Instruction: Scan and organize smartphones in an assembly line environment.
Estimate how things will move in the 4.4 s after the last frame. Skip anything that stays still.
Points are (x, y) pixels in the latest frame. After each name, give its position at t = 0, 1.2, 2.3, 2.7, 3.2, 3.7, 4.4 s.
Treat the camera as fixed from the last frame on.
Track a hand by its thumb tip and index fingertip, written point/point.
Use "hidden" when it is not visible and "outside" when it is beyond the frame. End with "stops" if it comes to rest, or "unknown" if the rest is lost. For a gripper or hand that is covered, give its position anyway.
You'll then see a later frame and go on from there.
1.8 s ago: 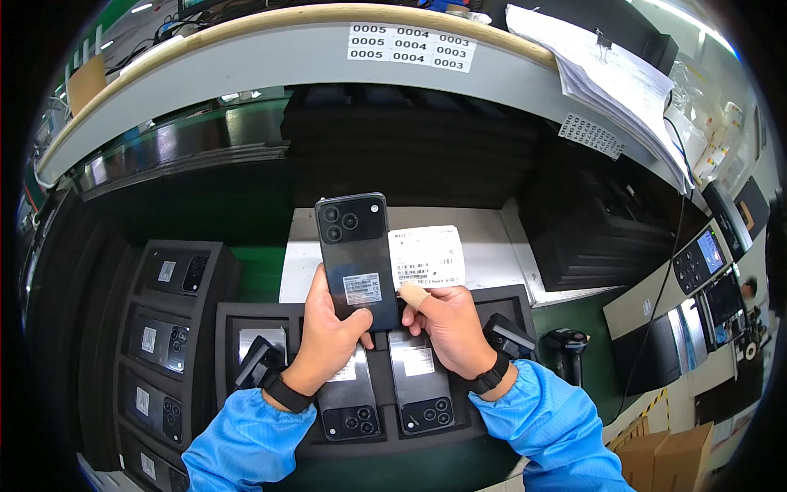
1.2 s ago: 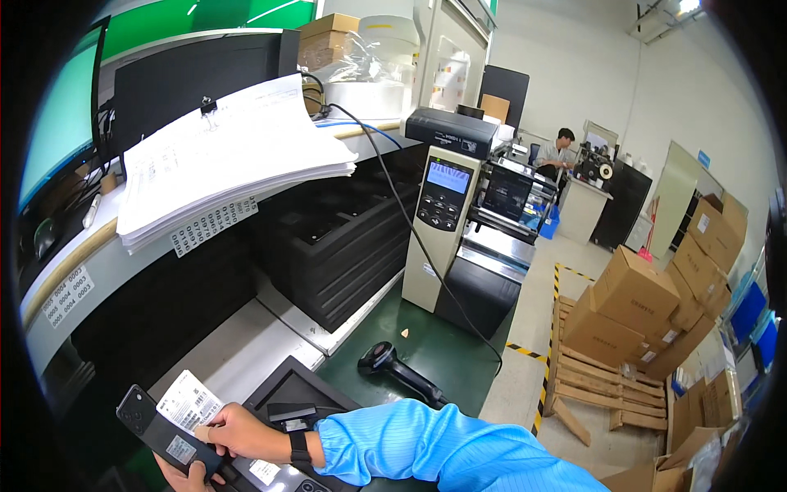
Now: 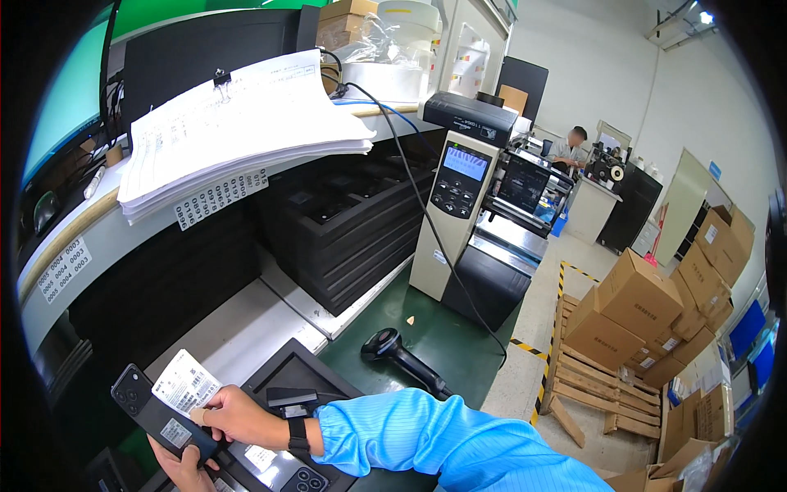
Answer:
dark smartphone: (164, 418) (153, 426) (157, 422) (141, 432) (136, 437) (140, 439) (142, 439)
white printed label: (187, 384) (199, 370) (202, 375) (218, 369) stops
left hand: (188, 447)/(157, 414) (197, 447)/(162, 403) (189, 433)/(167, 407) (203, 430)/(184, 409) (203, 440)/(179, 410) stops
right hand: (192, 414)/(190, 420) (199, 402)/(203, 414) (199, 407)/(206, 420) (216, 407)/(219, 413) stops

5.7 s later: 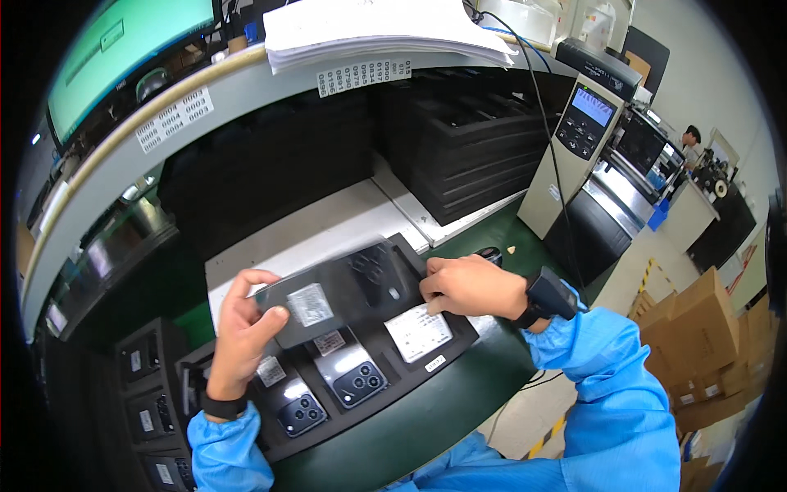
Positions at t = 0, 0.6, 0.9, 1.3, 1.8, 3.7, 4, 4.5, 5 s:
dark smartphone: (338, 293) (407, 326) (344, 339) stops
black barcode scanner: (489, 257) (496, 275) (431, 303) (375, 354) (372, 346) (358, 349) (358, 358) (362, 345) (383, 334)
left hand: (287, 307)/(280, 274) (403, 284)/(401, 269) (294, 292)/(293, 279) (338, 317)/(338, 297) (337, 310)/(339, 289) (336, 312)/(337, 287) (335, 317)/(338, 291) (316, 310)/(327, 286) (336, 315)/(342, 287)
right hand: (432, 311)/(437, 299) (489, 288)/(504, 247) (429, 314)/(434, 248) (373, 367)/(366, 313) (374, 359)/(365, 305) (360, 360)/(355, 308) (363, 371)/(355, 317) (359, 364)/(362, 307) (385, 347)/(382, 293)

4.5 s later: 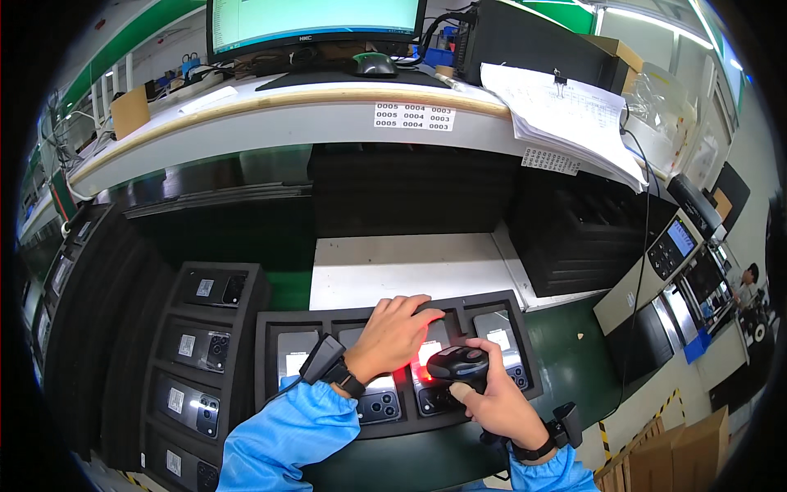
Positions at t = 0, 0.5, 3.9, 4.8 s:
dark smartphone: (433, 367) (433, 367) (456, 379) (409, 375)
black barcode scanner: (465, 373) (486, 372) hidden (550, 338)
left hand: (422, 330)/(440, 314) (436, 342)/(450, 321) (450, 332)/(453, 317) (410, 333)/(417, 317)
right hand: (453, 388)/(471, 343) (480, 382)/(494, 338) (672, 309)/(680, 301) (550, 357)/(539, 363)

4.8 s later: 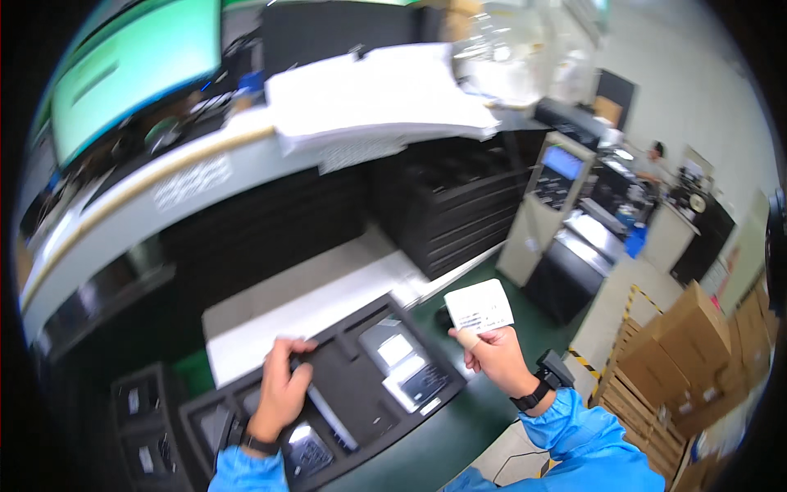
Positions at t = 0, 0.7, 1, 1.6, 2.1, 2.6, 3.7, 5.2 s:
dark smartphone: (325, 408) (351, 403) (349, 400) (360, 380) stops
dark smartphone: (301, 445) (301, 445) (301, 445) (301, 445) (301, 445) (301, 445) (301, 445) (282, 408)
black barcode scanner: (445, 320) (445, 320) (470, 320) (426, 388) (314, 430) (309, 451) (484, 316) (479, 314)
white printed label: (478, 307) (394, 389) stops
left hand: (305, 369)/(306, 351) (344, 375)/(332, 347) (341, 371)/(327, 347) (323, 374)/(315, 352) (284, 374)/(285, 369) (292, 374)/(288, 374) (297, 361)/(283, 362) (270, 389)/(264, 358)
right hand: (459, 336)/(452, 344) (443, 354)/(461, 346) (475, 339)/(491, 308) (433, 405)/(418, 392) (330, 455)/(335, 449) (336, 464)/(347, 466) (481, 328)/(485, 327) (469, 319)/(484, 303)

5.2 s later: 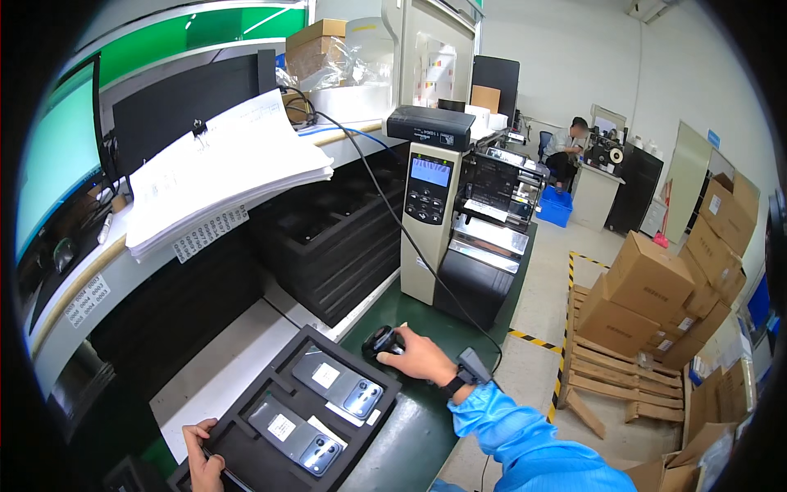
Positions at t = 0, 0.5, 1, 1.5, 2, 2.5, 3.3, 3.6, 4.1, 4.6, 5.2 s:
dark smartphone: (230, 480) (232, 477) (235, 481) (248, 489) (262, 481) (258, 476) stops
black barcode scanner: (389, 347) (397, 352) (397, 352) (397, 352) (397, 352) (406, 333) (287, 477) (406, 344) (413, 322) (411, 326) (407, 330)
white printed label: (487, 212) (484, 217) (481, 219) (362, 344) (285, 473) stops
left hand: (217, 465)/(204, 437) (218, 468)/(200, 426) (219, 465)/(198, 419) (226, 463)/(203, 417) (249, 443)/(221, 416) (211, 444)/(190, 426) (213, 472)/(194, 459) (251, 477)/(203, 446) (227, 471)/(182, 434) (210, 473)/(191, 455) (208, 486)/(187, 471)
right hand: (384, 353)/(398, 331) (467, 222)/(458, 222) (460, 218)/(450, 218) (368, 367)/(361, 377) (316, 457)/(340, 458) (417, 348)/(414, 317) outside (402, 359)/(401, 351) (406, 334)/(407, 330) (400, 331)/(405, 326) (401, 339)/(407, 338)

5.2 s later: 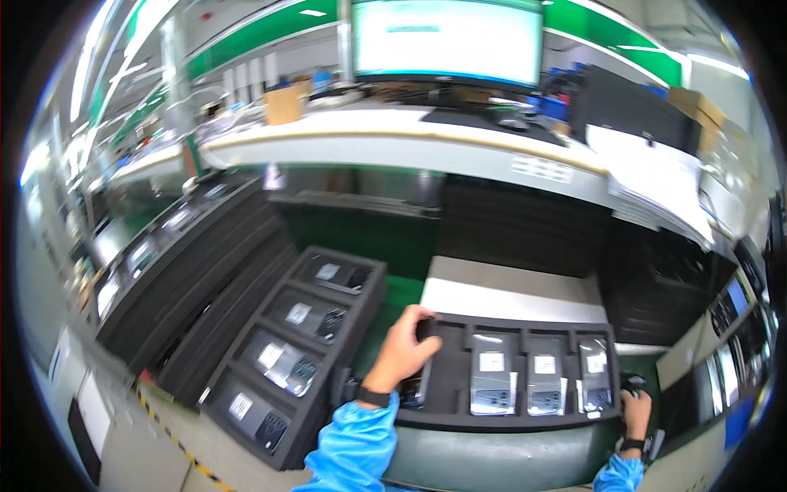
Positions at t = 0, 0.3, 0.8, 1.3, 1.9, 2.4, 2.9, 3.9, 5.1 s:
dark smartphone: (595, 373) (595, 373) (595, 373) (595, 373) (595, 373) (595, 373) (595, 373) (595, 373) (579, 310)
dark smartphone: (545, 374) (545, 374) (545, 374) (545, 374) (545, 374) (545, 374) (545, 374) (545, 374) (542, 304)
dark smartphone: (493, 374) (493, 374) (493, 374) (493, 374) (493, 374) (493, 374) (493, 374) (493, 374) (501, 297)
dark smartphone: (418, 369) (419, 364) (415, 364) (401, 334) (407, 332) (416, 363) (426, 368) (463, 343) (448, 289)
black foam tray: (510, 373) (510, 373) (510, 373) (510, 373) (510, 373) (510, 373) (510, 373) (506, 382) (511, 312)
white printed label: (563, 394) (563, 394) (563, 394) (563, 394) (563, 394) (563, 394) (563, 394) (563, 394) (552, 311)
white printed label: (514, 389) (514, 389) (514, 389) (514, 389) (514, 389) (514, 389) (514, 389) (514, 389) (519, 304)
white printed label: hidden hidden hidden (733, 356) (740, 356) (547, 352) (446, 378) (446, 378) (468, 296)
left hand: (433, 340)/(432, 317) (431, 342)/(430, 317) (423, 347)/(424, 319) (403, 341)/(409, 316) (412, 339)/(417, 314) (424, 345)/(427, 314) (448, 356)/(434, 315) outside (424, 319)/(419, 303)
right hand: (624, 393)/(626, 397) (626, 398)/(628, 402) (622, 399)/(625, 402) (629, 386)/(651, 373) (730, 353)/(719, 362) (542, 384)/(531, 388) (497, 390)/(504, 400) (602, 407)/(624, 392) (581, 335)/(598, 320)

